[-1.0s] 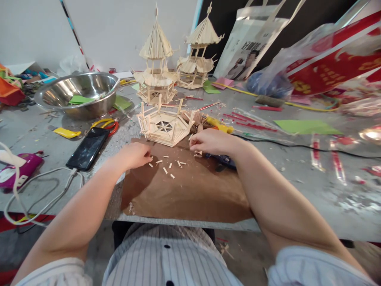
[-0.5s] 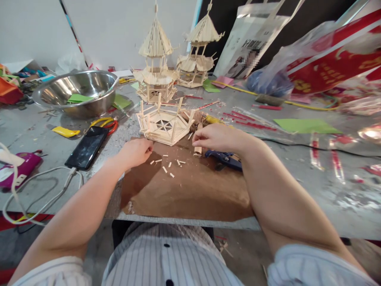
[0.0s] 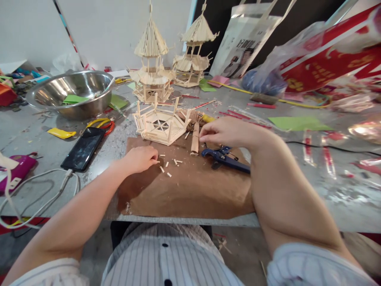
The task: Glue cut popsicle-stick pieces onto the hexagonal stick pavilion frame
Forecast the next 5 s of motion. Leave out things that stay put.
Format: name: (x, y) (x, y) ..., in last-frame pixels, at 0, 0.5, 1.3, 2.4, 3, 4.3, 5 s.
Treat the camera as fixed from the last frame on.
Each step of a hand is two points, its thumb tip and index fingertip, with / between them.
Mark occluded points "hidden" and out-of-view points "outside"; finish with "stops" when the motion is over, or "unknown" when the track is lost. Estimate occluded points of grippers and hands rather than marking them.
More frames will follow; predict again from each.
yellow hot glue gun: (208, 119) (208, 119) (208, 119) (213, 124) (223, 108) (190, 118) (189, 119)
thin cut popsicle-stick piece: hidden hidden hidden (162, 141) (160, 139) (151, 135) (152, 136)
left hand: (156, 160)/(155, 162) (154, 158)/(154, 160) (163, 155)/(163, 155) (162, 144)/(157, 151) (160, 144)/(155, 149) (154, 135)/(151, 142) (155, 136)/(151, 142)
right hand: (201, 140)/(199, 144) (202, 144)/(198, 144) (175, 156)/(173, 154) (208, 128)/(221, 130) (214, 120)/(216, 115) (185, 134)/(184, 127) (186, 135)/(185, 126)

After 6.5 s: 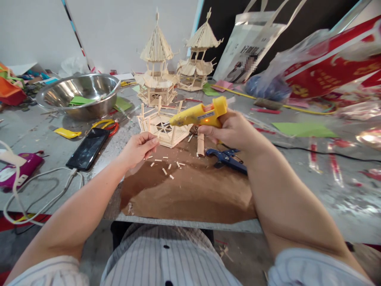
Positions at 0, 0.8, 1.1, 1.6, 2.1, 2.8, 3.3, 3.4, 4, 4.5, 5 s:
yellow hot glue gun: (202, 114) (219, 122) (215, 127) (219, 127) stops
short cut popsicle-stick piece: (182, 164) (182, 164) (182, 164) (182, 164) (181, 163) (178, 160) (165, 153) (165, 151) (168, 140) stops
left hand: (160, 140)/(155, 147) (161, 142)/(158, 148) (160, 142)/(158, 148) (162, 145)/(157, 151) (162, 145)/(158, 152) (162, 145)/(158, 152) (163, 146)/(158, 153) (163, 146)/(158, 153) (165, 145)/(162, 152) (167, 147)/(165, 154) (167, 148)/(164, 155)
right hand: (197, 129)/(199, 122) (218, 121)/(216, 125) (219, 125)/(227, 128) (187, 157)/(185, 159) (186, 162)/(185, 165) (183, 159)/(183, 163) (166, 156)/(166, 157) (166, 158)/(167, 159) (165, 137)/(168, 141) stops

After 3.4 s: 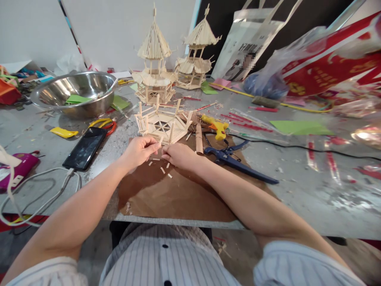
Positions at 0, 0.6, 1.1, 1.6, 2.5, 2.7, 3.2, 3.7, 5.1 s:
short cut popsicle-stick piece: (163, 150) (165, 138) (165, 140) (164, 140) (164, 141) (163, 142) (164, 141) (163, 144) (164, 141)
right hand: (164, 157)/(165, 158) (163, 136)/(166, 140) (164, 136)/(167, 141) (163, 138)/(167, 143) (167, 135)/(164, 138) (165, 137)/(164, 139) (163, 140)/(161, 141) (164, 142)/(161, 144) (165, 141)/(163, 139)

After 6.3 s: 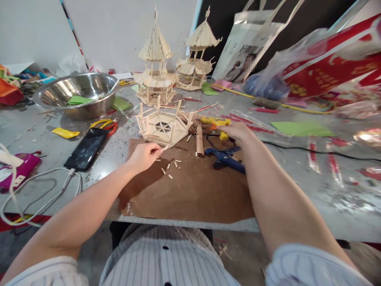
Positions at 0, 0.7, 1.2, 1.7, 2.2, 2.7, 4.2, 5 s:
yellow hot glue gun: (222, 116) (231, 91) (205, 144) (199, 152) (199, 152) (200, 151) (207, 143) (205, 144)

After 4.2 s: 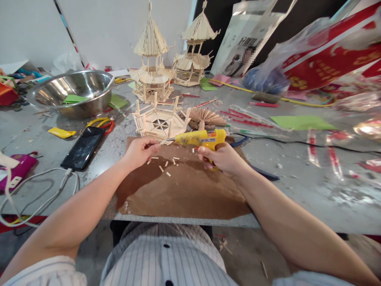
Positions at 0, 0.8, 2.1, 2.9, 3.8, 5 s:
yellow hot glue gun: (203, 139) (202, 140) (214, 121) stops
right hand: (196, 148)/(200, 153) (193, 151)/(201, 154) (213, 113)/(220, 118) (174, 137)/(168, 136) (172, 140)/(168, 139) (172, 140)/(168, 140)

